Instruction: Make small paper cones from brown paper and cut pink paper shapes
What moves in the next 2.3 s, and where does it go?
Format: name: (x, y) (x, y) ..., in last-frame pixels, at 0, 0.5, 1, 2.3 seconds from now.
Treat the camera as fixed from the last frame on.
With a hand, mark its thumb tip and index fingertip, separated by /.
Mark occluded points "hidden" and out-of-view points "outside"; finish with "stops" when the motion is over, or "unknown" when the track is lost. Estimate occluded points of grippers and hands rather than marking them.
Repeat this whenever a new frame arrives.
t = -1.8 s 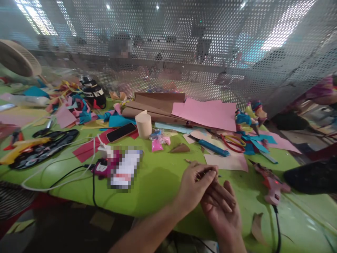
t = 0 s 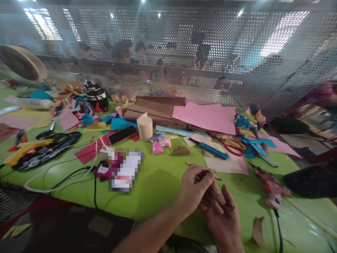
small brown paper cone: (181, 151) (181, 151) hidden (169, 146)
left hand: (213, 172)/(217, 175) (196, 161)/(197, 168) (198, 162)/(198, 148) (170, 151)/(171, 145)
right hand: (223, 186)/(217, 186) (191, 209)/(189, 189) (201, 188)/(199, 172) (198, 201)/(193, 187)

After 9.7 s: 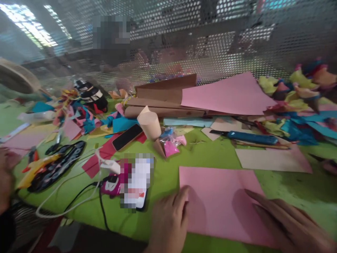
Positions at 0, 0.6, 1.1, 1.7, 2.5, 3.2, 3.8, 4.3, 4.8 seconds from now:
pink paper sheet: (221, 202) (222, 197) (222, 196) (221, 199) (222, 199) (231, 205) (227, 208) (212, 204) (212, 204)
left hand: (180, 202)/(189, 188) (185, 202)/(187, 186) (184, 201)/(187, 185) (184, 199)/(188, 186) (205, 233)/(220, 214) outside/(215, 218) outside/(193, 220) outside/(221, 230) outside/(228, 216)

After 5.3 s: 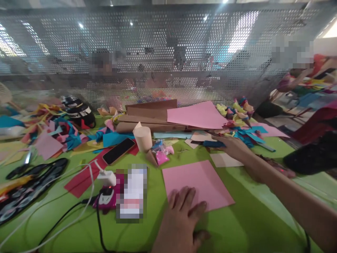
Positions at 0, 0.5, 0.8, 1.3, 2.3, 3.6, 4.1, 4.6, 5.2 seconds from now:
blue utility knife: (212, 144) (241, 149) (276, 210) (287, 234) (288, 236) (289, 235) (286, 235) (288, 237) (282, 236)
left hand: (206, 239)/(208, 203) (205, 233)/(205, 202) (220, 208)/(217, 183) (215, 205)/(215, 182) (214, 205)/(215, 182) (215, 205)/(215, 182) (214, 205)/(219, 185) unknown
right hand: (221, 145)/(213, 139) (247, 154)/(239, 148) (285, 218)/(264, 195) (293, 239)/(268, 213) (294, 242)/(267, 213) (295, 241)/(268, 215) (292, 243)/(266, 215) (293, 242)/(266, 215) (289, 242)/(262, 214)

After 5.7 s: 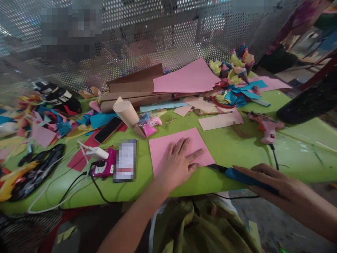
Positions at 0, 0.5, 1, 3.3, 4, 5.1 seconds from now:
blue utility knife: (247, 179) (241, 181) hidden (208, 192) hidden (190, 111)
pink paper sheet: (180, 151) (181, 152) (181, 151) (188, 152) (188, 153) (186, 157)
left hand: (198, 164)/(202, 150) (199, 165)/(203, 150) (200, 165)/(204, 150) (184, 165)/(188, 150) (178, 165)/(184, 150) (172, 156)/(164, 134)

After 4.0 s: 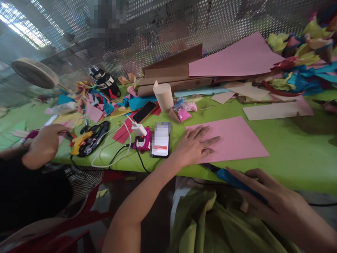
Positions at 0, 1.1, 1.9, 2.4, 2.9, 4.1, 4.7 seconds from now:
blue utility knife: hidden (229, 98) (246, 94) stops
pink paper sheet: (225, 140) (222, 144) (216, 143) (224, 141) (236, 144) (226, 152) (224, 155)
pink paper sheet: hidden (222, 137) (210, 95) (220, 88) (222, 83) stops
left hand: (213, 151)/(221, 137) (205, 142)/(198, 119) (193, 101)/(194, 98) (216, 104)/(208, 86) (223, 164)/(224, 146) (210, 159)/(212, 165) (208, 159)/(211, 164)

